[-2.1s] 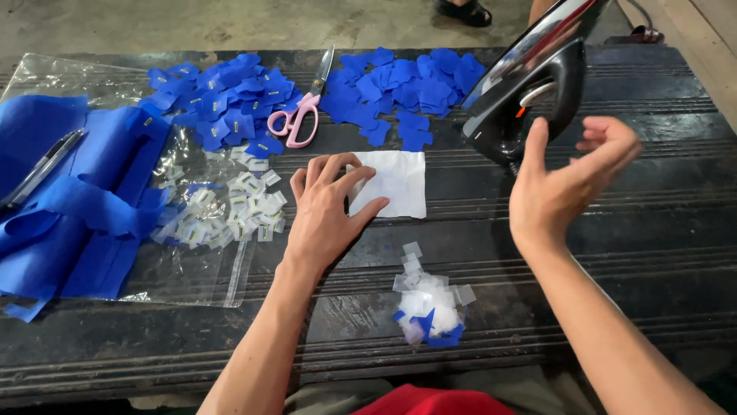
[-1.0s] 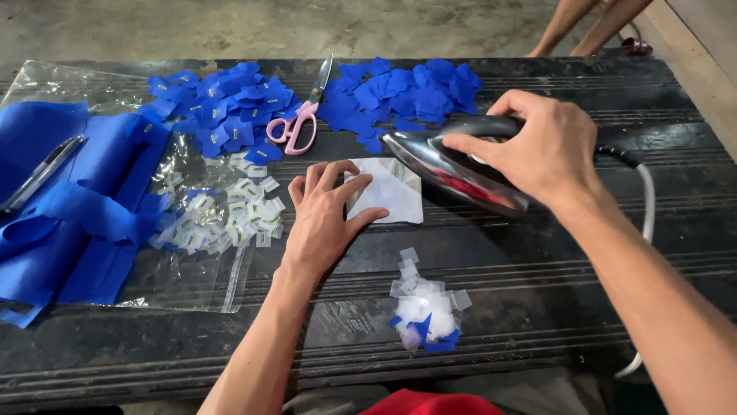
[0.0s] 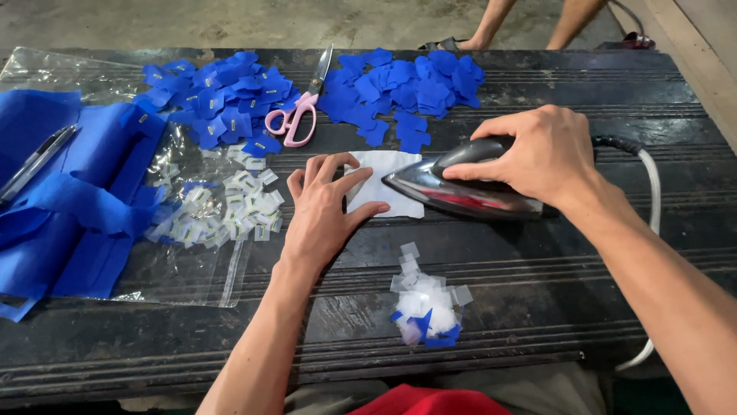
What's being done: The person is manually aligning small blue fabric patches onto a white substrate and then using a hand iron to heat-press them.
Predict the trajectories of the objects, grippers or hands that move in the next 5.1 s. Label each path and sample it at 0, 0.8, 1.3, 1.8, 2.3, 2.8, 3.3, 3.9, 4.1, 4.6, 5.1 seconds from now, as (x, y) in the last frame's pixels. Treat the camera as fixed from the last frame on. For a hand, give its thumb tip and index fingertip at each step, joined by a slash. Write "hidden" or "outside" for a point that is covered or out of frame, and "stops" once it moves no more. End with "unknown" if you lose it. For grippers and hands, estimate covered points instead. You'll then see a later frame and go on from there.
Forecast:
black and chrome clothes iron: (468, 184) (468, 188) (466, 186) (463, 190) (513, 129) (545, 81) (551, 83) stops
white pressing sheet: (386, 184) (386, 184) (386, 184) (386, 184) (386, 184) (386, 184) (386, 184) (384, 181) (384, 180) (382, 169) (351, 152)
left hand: (387, 208)/(373, 175) (384, 208)/(371, 174) (386, 206)/(371, 173) (386, 208)/(370, 174) (388, 208)/(372, 177) (388, 206)/(373, 178) (388, 205)/(377, 179) (388, 217)/(379, 187) (385, 210)/(378, 192) (369, 186)/(366, 189) (349, 174)/(352, 175)
right hand: (449, 170)/(480, 138) (463, 178)/(481, 153) (459, 174)/(480, 152) (458, 178)/(476, 156) (523, 98)/(536, 97) (579, 73)/(571, 92) (568, 101)/(599, 123) (427, 177)/(414, 156) (437, 172)/(422, 153) (419, 187)/(409, 174) (413, 193)/(405, 193)

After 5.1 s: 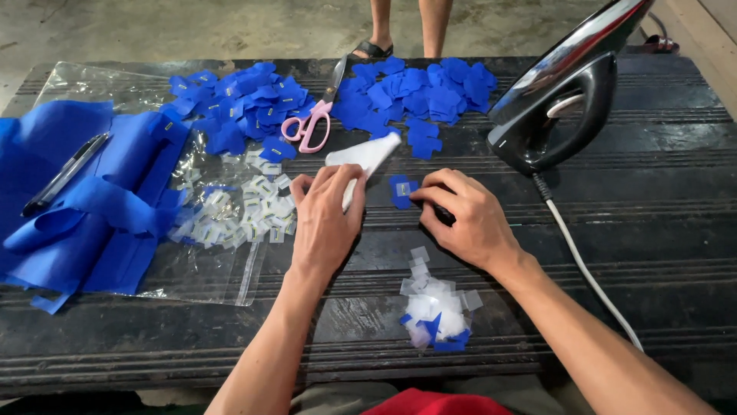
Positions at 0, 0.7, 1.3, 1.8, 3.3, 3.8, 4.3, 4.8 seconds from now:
white pressing sheet: (363, 159) (365, 149) (357, 149) (347, 150) stops
clear label backing film: (403, 189) (403, 189) (403, 189) (403, 189) (408, 195) (409, 195) (409, 195) (428, 230)
left hand: (360, 181)/(363, 182) (390, 191)/(369, 168) (360, 175)/(348, 172) (358, 173)/(353, 160) (402, 209)/(401, 190) stops
right hand: (423, 200)/(415, 199) (424, 198)/(420, 199) (427, 199)/(420, 199) (425, 201)/(418, 202) (411, 200)/(410, 185) (410, 199)/(411, 186) (411, 198)/(411, 185) (429, 228)/(434, 221)

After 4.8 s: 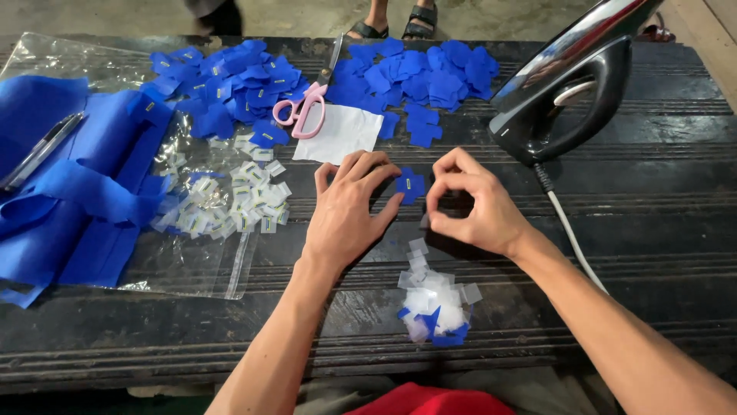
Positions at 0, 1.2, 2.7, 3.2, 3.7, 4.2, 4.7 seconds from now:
blue fabric patch: (409, 184) (407, 185) (394, 184) (392, 180) (394, 179) (241, 102) hidden
left hand: (398, 197)/(399, 177) (398, 189)/(399, 181) (391, 184)/(379, 143) (387, 184)/(387, 171) (385, 179)/(386, 172) (243, 104)/(238, 94) (273, 109)/(244, 75)
right hand: (427, 218)/(433, 211) (413, 175)/(410, 148) (394, 183)/(401, 165) (400, 177)/(401, 157) (397, 182)/(400, 162) (415, 173)/(404, 159) (418, 174)/(406, 166)

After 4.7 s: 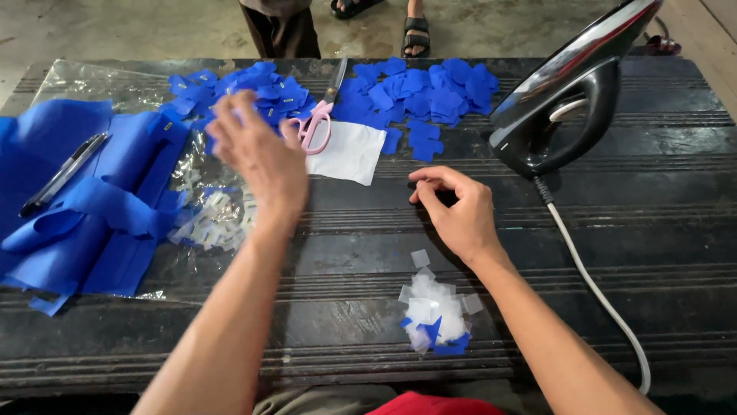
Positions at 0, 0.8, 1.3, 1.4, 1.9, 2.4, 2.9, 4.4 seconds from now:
blue fabric patch: (426, 148) (408, 192) (402, 194) stops
left hand: (282, 127)/(256, 97) (380, 204)/(406, 205) (376, 208)/(401, 209) (374, 208)/(399, 208) (290, 193)/(295, 171) (286, 195)/(285, 188) (315, 175)/(323, 169) (397, 197)/(401, 197)
right hand: (421, 188)/(409, 180) (416, 207)/(412, 201) (416, 203)/(411, 196) (416, 202)/(411, 196) (415, 203)/(411, 199) (417, 202)/(411, 201) (416, 203)/(412, 200) (411, 194)/(410, 179)

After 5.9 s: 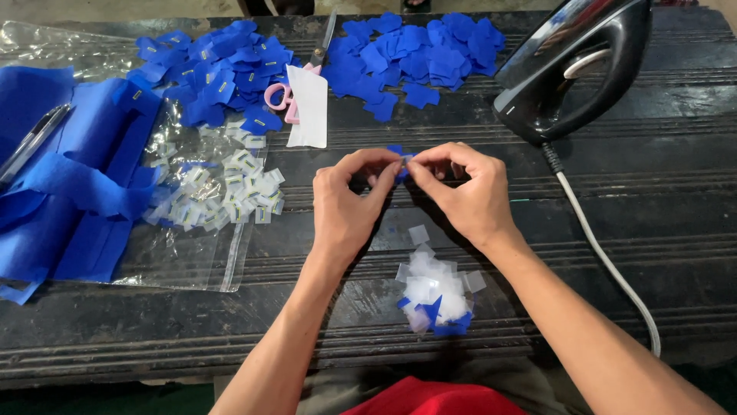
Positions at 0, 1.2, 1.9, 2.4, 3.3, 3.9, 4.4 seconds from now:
right hand: (409, 166)/(413, 165) (412, 166)/(408, 157) (400, 172)/(397, 138) stops

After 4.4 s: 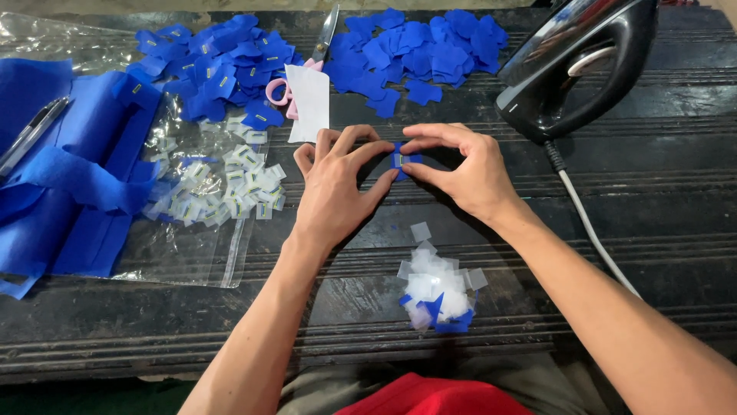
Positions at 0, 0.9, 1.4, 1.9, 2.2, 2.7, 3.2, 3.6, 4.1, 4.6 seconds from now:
right hand: (399, 168)/(401, 131) (399, 169)/(402, 132) (400, 169)/(402, 130) (405, 168)/(408, 129) (406, 167)/(409, 128) (413, 167)/(414, 128) (414, 169)/(414, 134) (414, 167)/(418, 136) (401, 161)/(402, 135) (401, 164)/(401, 149)

